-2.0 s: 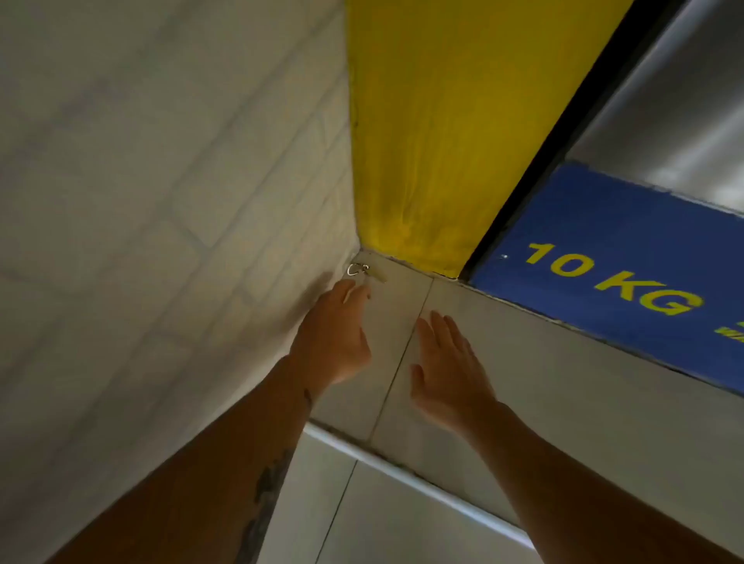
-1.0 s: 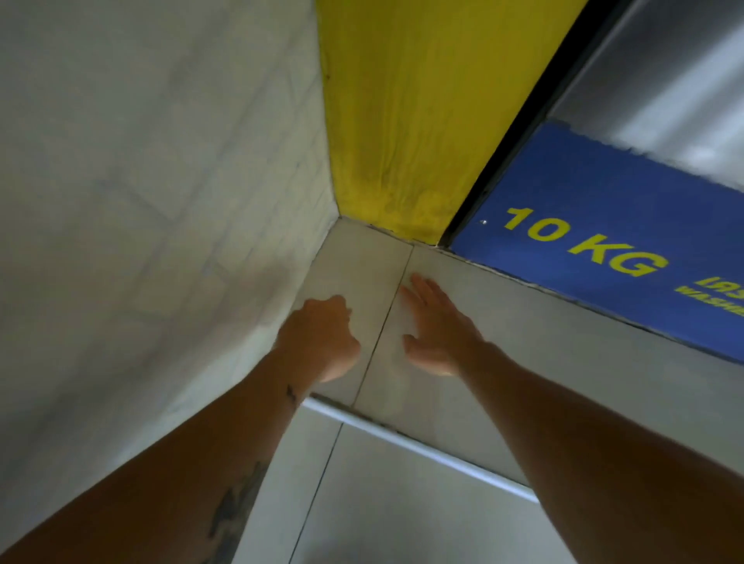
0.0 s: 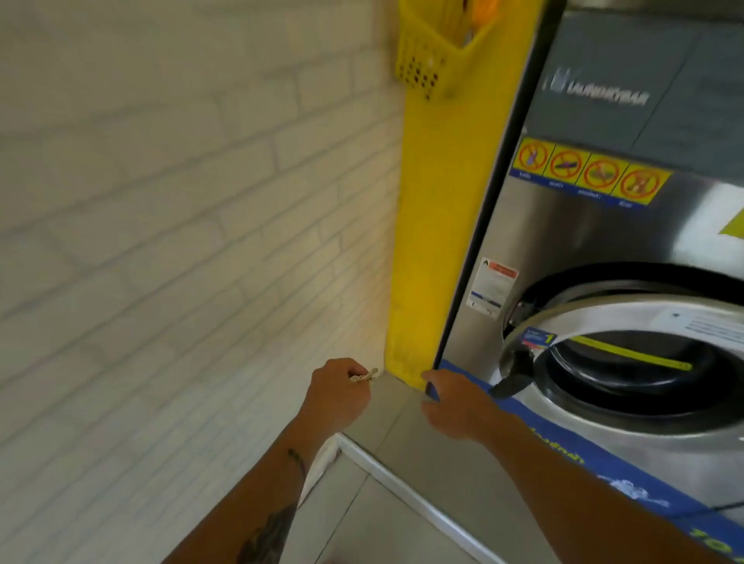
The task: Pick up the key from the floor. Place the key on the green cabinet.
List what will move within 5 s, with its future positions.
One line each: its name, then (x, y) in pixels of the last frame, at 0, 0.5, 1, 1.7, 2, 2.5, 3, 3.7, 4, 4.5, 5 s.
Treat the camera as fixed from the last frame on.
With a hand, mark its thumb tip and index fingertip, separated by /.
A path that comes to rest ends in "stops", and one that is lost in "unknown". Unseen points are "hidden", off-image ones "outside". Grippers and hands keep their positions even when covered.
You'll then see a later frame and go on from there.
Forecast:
small metal keys on a ring: (365, 376) outside hidden hidden hidden hidden hidden hidden hidden hidden hidden
left hand: (360, 380)/(373, 381) outside unknown
right hand: (423, 399)/(424, 369) (379, 548)/(360, 466) unknown

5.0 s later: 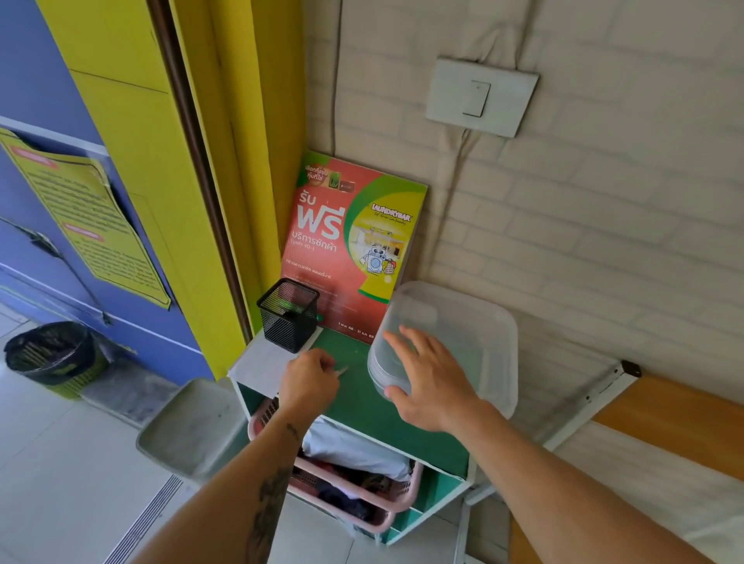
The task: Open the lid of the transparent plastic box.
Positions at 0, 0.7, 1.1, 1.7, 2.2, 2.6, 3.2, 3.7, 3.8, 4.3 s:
transparent plastic lid: (448, 347) (448, 347) (447, 345) (446, 342) (449, 334) (444, 341) (444, 343) (444, 339) (446, 337) (471, 343)
left hand: (325, 371)/(338, 366) (367, 374)/(376, 360) (372, 374)/(376, 360) (369, 374)/(373, 360) (367, 373)/(372, 359) (353, 364)/(366, 349) (402, 339)/(390, 308) (412, 335)/(403, 307) (413, 334)/(405, 309) (446, 348)/(431, 308)
right hand: (387, 384)/(389, 330) (384, 387)/(406, 323) (386, 385)/(405, 334) (385, 375)/(406, 344) (393, 360)/(416, 341) (394, 370)/(405, 325) (487, 361)/(516, 338) (477, 349)/(498, 326) (480, 345)/(500, 323) (528, 361)/(553, 337)

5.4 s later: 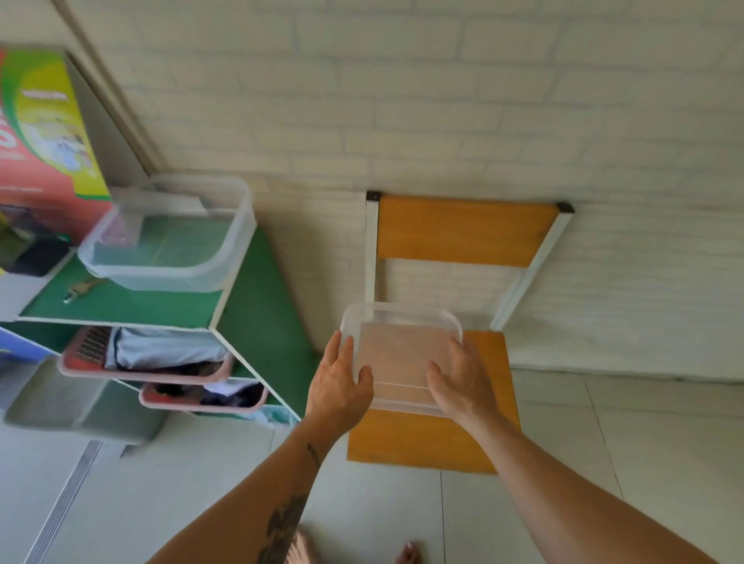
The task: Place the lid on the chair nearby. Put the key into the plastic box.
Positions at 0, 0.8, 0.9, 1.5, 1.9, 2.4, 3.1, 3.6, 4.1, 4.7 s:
small metal keys on a ring: (81, 288) (81, 288) (81, 288) (81, 288) (81, 288) (81, 288) (104, 280) hidden hidden hidden
transparent plastic lid: (401, 356) (410, 388) (409, 389) (401, 386) stops
left hand: (367, 361)/(350, 330) (384, 399)/(378, 374) (380, 399)/(376, 374) (325, 347)/(338, 329) (217, 303)/(239, 284) (59, 242)/(86, 225) (90, 280)/(96, 260) (83, 286)/(98, 274) (67, 256)/(84, 244) (145, 217)/(168, 209)
right hand: (426, 359)/(441, 341) (421, 399)/(441, 378) (421, 398)/(442, 376) (382, 344)/(399, 314) (305, 287)/(324, 252) (182, 242)/(206, 217) (190, 232)/(220, 202) (190, 236)/(221, 206) stops

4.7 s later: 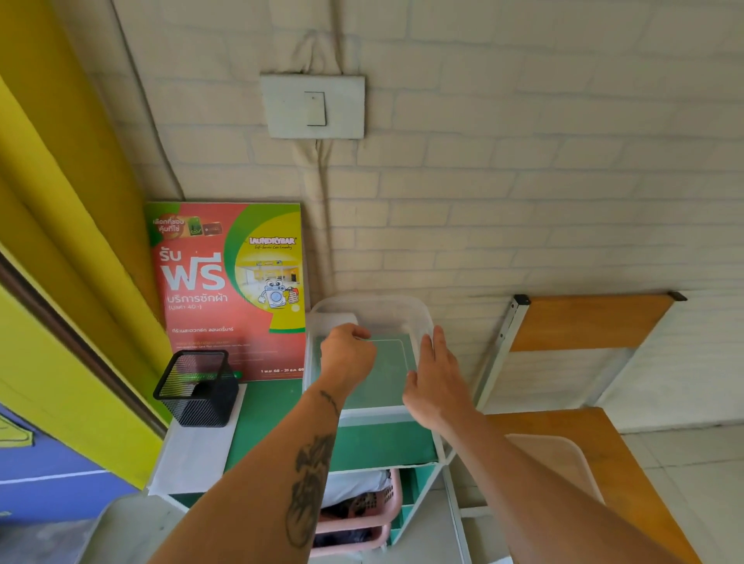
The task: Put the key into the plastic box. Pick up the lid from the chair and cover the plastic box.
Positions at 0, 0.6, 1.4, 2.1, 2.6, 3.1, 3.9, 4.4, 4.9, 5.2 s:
transparent plastic lid: (551, 477) (551, 477) (551, 477) (551, 477) (555, 484) (589, 462) (535, 337) (398, 339) (373, 350) (374, 351)
left hand: (359, 350)/(371, 338) (362, 349)/(376, 333) (516, 386)/(534, 376) (550, 507)/(541, 478) (534, 511)/(521, 476) (565, 484)/(548, 448) (500, 375)/(475, 324) (347, 364)/(336, 319) (328, 377)/(317, 337) (329, 377)/(320, 339)
right hand: (410, 367)/(428, 330) (410, 369)/(426, 329) (566, 401)/(565, 366) (618, 512)/(611, 492) (581, 510)/(584, 486) (622, 478)/(626, 461) (586, 355)/(587, 318) (442, 360)/(442, 339) (412, 366)/(416, 353) (413, 373)/(418, 358)

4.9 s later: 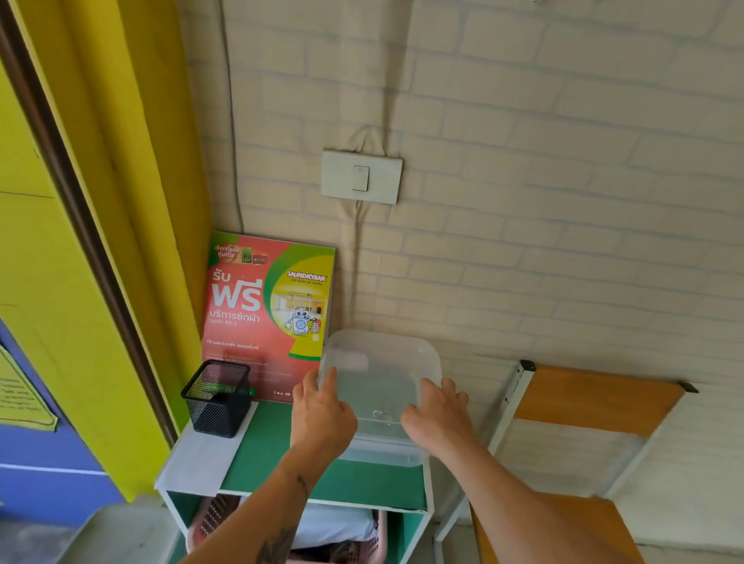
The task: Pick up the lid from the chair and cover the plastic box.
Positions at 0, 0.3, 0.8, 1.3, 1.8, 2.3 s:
left hand: (335, 403)/(331, 366) (335, 405)/(332, 368) (373, 370)/(366, 336) (373, 381)/(357, 344) (373, 381)/(359, 345) (374, 375)/(360, 342)
right hand: (413, 406)/(418, 396) (413, 413)/(420, 401) (397, 368)/(411, 334) (391, 382)/(406, 349) (391, 382)/(406, 349) (412, 375)/(429, 341)

